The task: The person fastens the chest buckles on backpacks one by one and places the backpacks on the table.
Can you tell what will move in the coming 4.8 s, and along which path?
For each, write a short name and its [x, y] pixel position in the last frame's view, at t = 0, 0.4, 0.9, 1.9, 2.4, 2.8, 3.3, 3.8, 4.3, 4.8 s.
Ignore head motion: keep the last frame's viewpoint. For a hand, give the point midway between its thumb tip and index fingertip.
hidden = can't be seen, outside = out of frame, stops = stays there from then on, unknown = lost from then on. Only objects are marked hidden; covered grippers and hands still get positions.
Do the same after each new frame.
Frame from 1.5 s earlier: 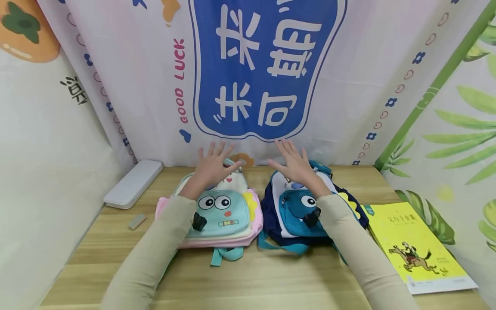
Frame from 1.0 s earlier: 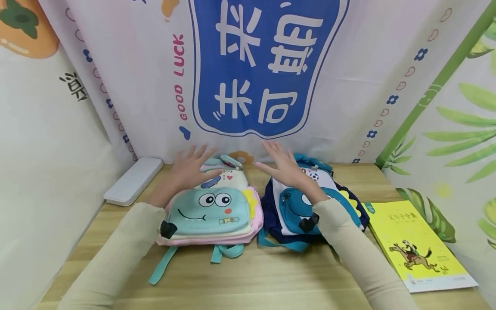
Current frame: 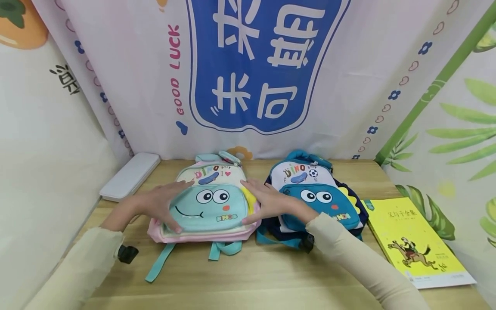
pink and mint dinosaur backpack: [208, 203] [208, 203] [208, 203] [208, 202] [208, 200] [214, 198] [220, 196] [233, 191] [229, 187] [217, 186]
left hand: [182, 204] [180, 209] [180, 213] [181, 211] [183, 210] [191, 208] [196, 209] [213, 207] [207, 210] [194, 212]
right hand: [235, 199] [238, 207] [239, 209] [241, 206] [240, 185] [238, 174] [236, 172] [243, 155] [229, 157] [210, 163]

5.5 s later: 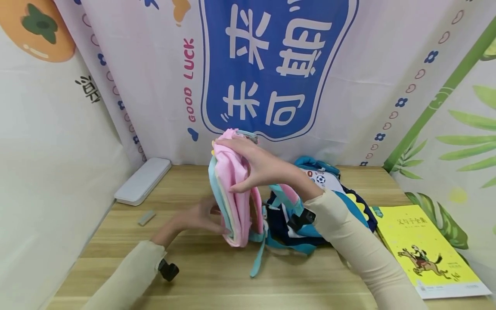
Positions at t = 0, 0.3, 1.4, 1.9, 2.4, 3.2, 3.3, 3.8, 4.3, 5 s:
pink and mint dinosaur backpack: [235, 189] [236, 189] [228, 191] [228, 189] [222, 190] [215, 191] [214, 192] [211, 197] [214, 201] [215, 203]
left hand: [224, 218] [225, 217] [203, 158] [204, 158] [193, 164] [180, 167] [179, 169] [173, 178] [172, 189] [171, 203]
right hand: [216, 166] [213, 166] [205, 166] [224, 170] [246, 189] [243, 211] [241, 212] [240, 217] stops

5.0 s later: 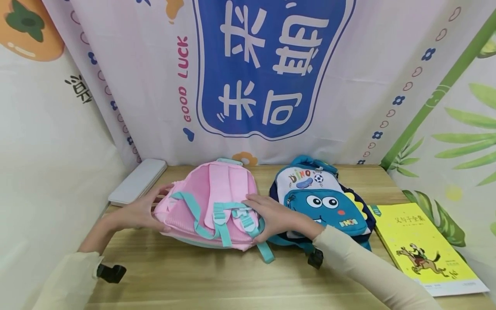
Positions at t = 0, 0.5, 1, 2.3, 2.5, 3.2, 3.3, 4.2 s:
left hand: [166, 205] [168, 213] [172, 221] [206, 198] [219, 198] [238, 207] [238, 208] [238, 212]

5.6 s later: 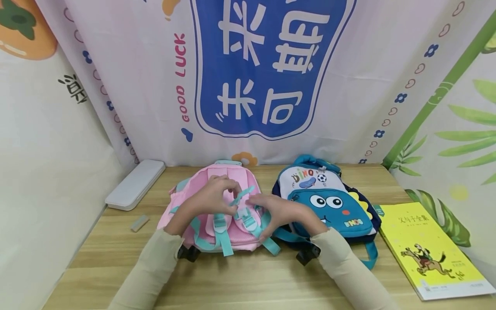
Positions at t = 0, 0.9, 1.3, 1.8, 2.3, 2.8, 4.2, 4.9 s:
left hand: [230, 205] [228, 202] [227, 200] [226, 202] [224, 203] [220, 199] [217, 198] [217, 196]
right hand: [245, 218] [236, 196] [234, 207] [233, 212] [236, 215] [231, 211] [223, 217] [225, 210]

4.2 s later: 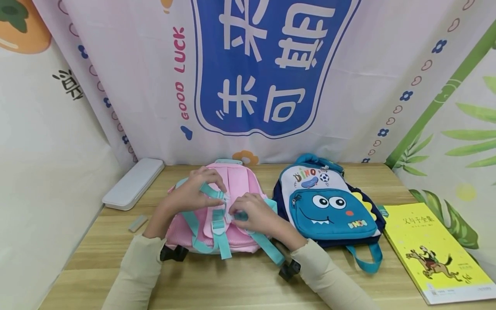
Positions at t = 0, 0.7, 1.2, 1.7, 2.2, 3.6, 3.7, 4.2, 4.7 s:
right hand: [224, 218] [225, 211] [231, 204] stops

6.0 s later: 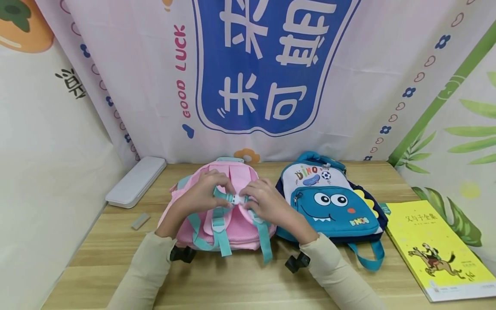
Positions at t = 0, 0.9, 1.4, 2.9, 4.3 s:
left hand: [226, 201] [226, 200] [227, 201] [223, 203] [221, 213]
right hand: [235, 201] [235, 201] [235, 201] [232, 203] [228, 213]

